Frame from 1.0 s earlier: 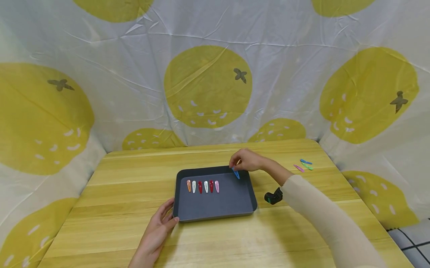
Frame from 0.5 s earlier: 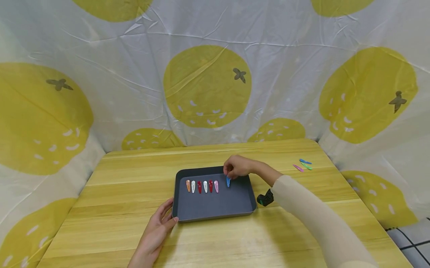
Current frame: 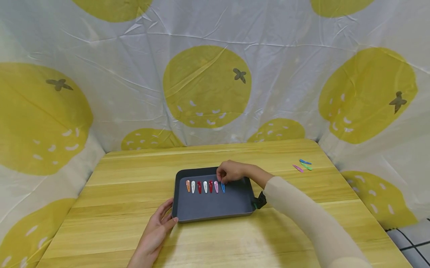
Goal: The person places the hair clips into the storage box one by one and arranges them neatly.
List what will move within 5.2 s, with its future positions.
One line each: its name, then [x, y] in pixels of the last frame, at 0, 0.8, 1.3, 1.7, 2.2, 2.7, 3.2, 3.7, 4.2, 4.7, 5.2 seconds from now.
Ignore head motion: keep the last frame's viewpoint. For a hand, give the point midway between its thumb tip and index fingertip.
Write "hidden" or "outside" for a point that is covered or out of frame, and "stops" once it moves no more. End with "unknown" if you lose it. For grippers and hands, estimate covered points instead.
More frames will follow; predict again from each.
right hand: [217, 183] [218, 182] [227, 173] [241, 163] [261, 156] [282, 155] [294, 163] [296, 170] [296, 171] [296, 172] [299, 169]

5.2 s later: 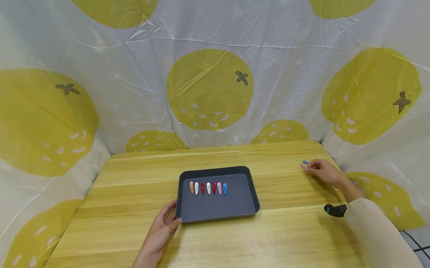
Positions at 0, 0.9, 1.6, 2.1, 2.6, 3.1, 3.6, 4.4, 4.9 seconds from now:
bright pink hair clip: [305, 167] [292, 160] [279, 162] [273, 164] [264, 165] [251, 169] [238, 173] [231, 188] [231, 189]
right hand: [302, 170] [289, 162] [276, 164] [266, 164] [256, 164] [245, 166] [233, 171] [225, 185] [225, 186]

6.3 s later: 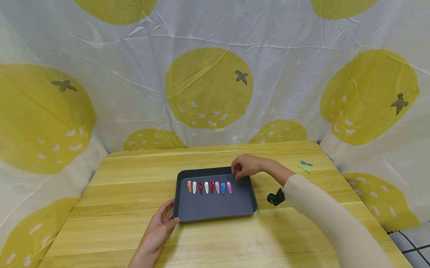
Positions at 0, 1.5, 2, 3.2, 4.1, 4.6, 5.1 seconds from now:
green hair clip: [305, 169] [305, 169] [305, 169] [306, 168] [296, 162] [285, 162] [275, 162]
right hand: [231, 177] [295, 153] [306, 165] [305, 172] [293, 162] [282, 159] [271, 159]

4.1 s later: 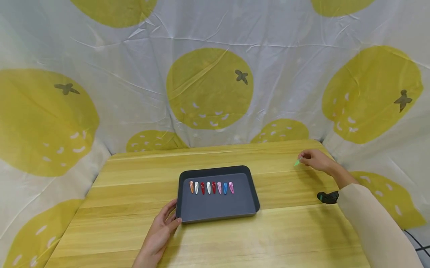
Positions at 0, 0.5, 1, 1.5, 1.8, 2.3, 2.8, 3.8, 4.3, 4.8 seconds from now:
green hair clip: [298, 162] [286, 162] [276, 162] [263, 163] [255, 166] [240, 173] [237, 186] stops
right hand: [296, 161] [284, 159] [272, 159] [260, 160] [251, 163] [236, 170] [232, 182] [231, 185] [232, 179] [238, 168]

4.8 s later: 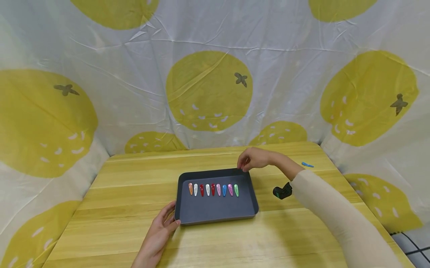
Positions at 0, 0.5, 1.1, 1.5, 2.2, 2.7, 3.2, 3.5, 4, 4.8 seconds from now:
blue hair clip: [307, 165] [307, 165] [307, 165] [307, 165] [307, 165] [306, 163] [305, 164] [305, 166] [306, 164] [295, 160]
right hand: [237, 170] [254, 156] [277, 149] [291, 151] [303, 160] [300, 164] [301, 166] [302, 166] [303, 162] [291, 159]

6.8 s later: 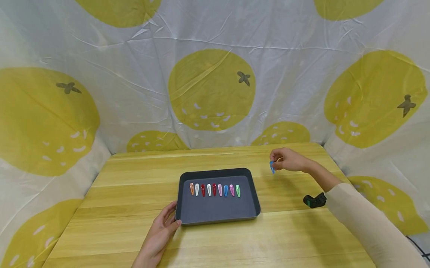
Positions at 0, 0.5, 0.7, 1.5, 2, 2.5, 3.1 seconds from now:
blue hair clip: [272, 167] [266, 170] [263, 171] [250, 179] [246, 186] [244, 188] [244, 193]
right hand: [268, 165] [262, 168] [259, 170] [246, 177] [240, 183] [237, 184] [238, 188]

